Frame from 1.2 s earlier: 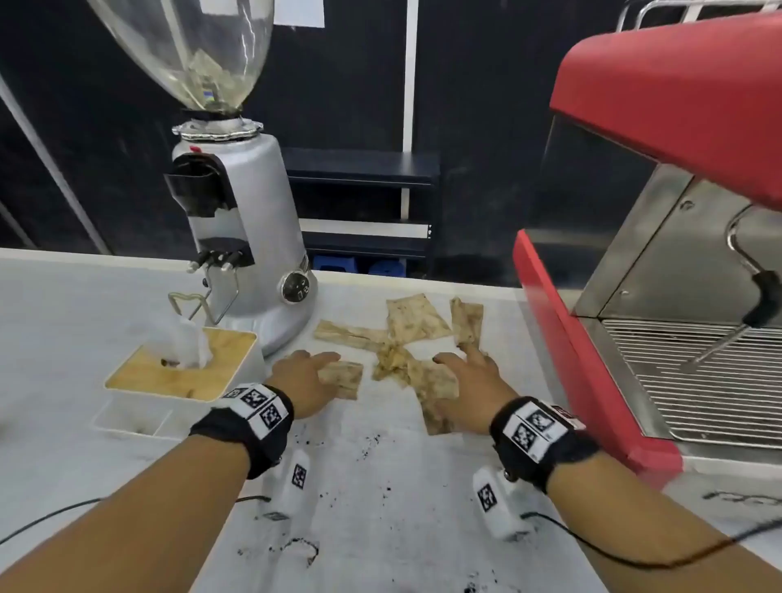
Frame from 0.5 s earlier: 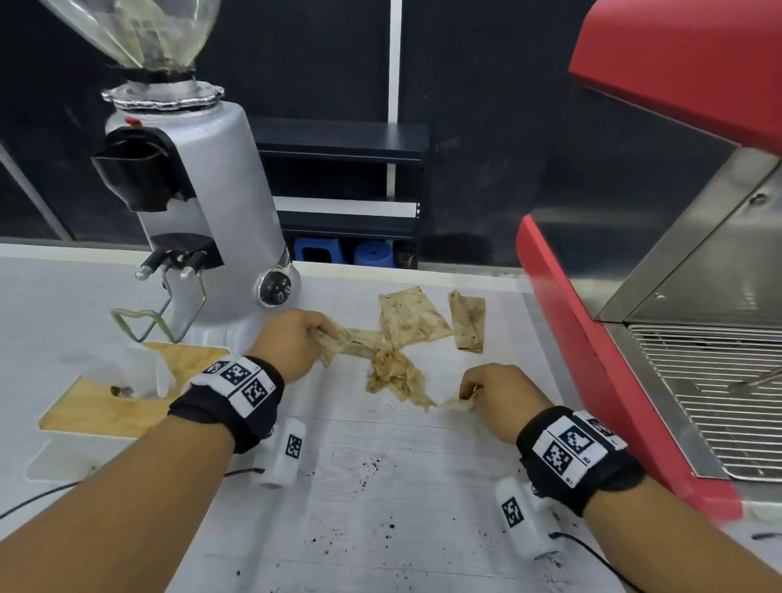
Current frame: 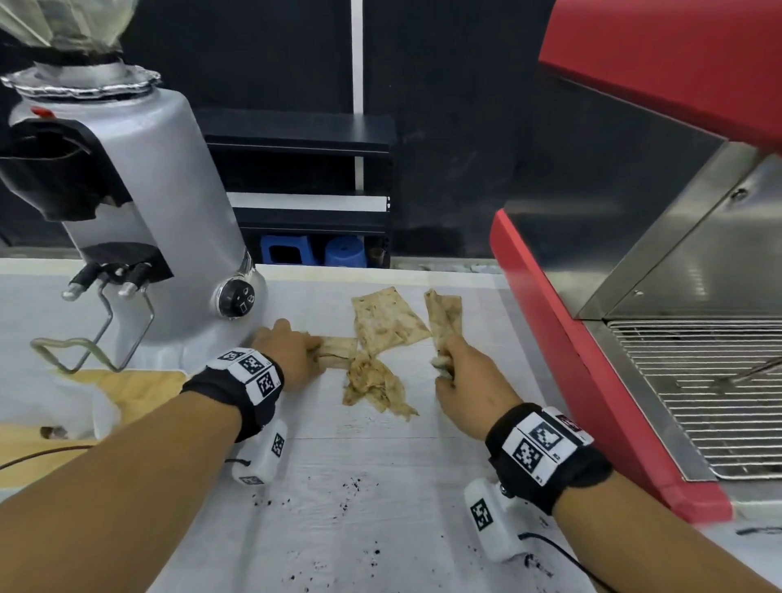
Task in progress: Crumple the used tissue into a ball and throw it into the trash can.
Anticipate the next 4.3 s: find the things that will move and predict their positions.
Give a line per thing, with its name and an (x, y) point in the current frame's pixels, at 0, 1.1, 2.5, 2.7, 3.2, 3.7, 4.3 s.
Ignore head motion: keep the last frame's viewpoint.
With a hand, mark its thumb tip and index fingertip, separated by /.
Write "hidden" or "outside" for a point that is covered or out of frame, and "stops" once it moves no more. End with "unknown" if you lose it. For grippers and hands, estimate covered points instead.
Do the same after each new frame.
square stained tissue: (387, 319) (400, 317) (521, 534) outside outside outside outside
narrow folded stained tissue: (444, 320) (444, 320) outside outside outside outside outside
left hand: (326, 363)/(322, 348) (407, 341)/(397, 294) (555, 513)/(543, 518) outside outside outside outside
right hand: (445, 376)/(440, 369) (469, 360)/(440, 362) (629, 587)/(650, 564) outside outside outside outside

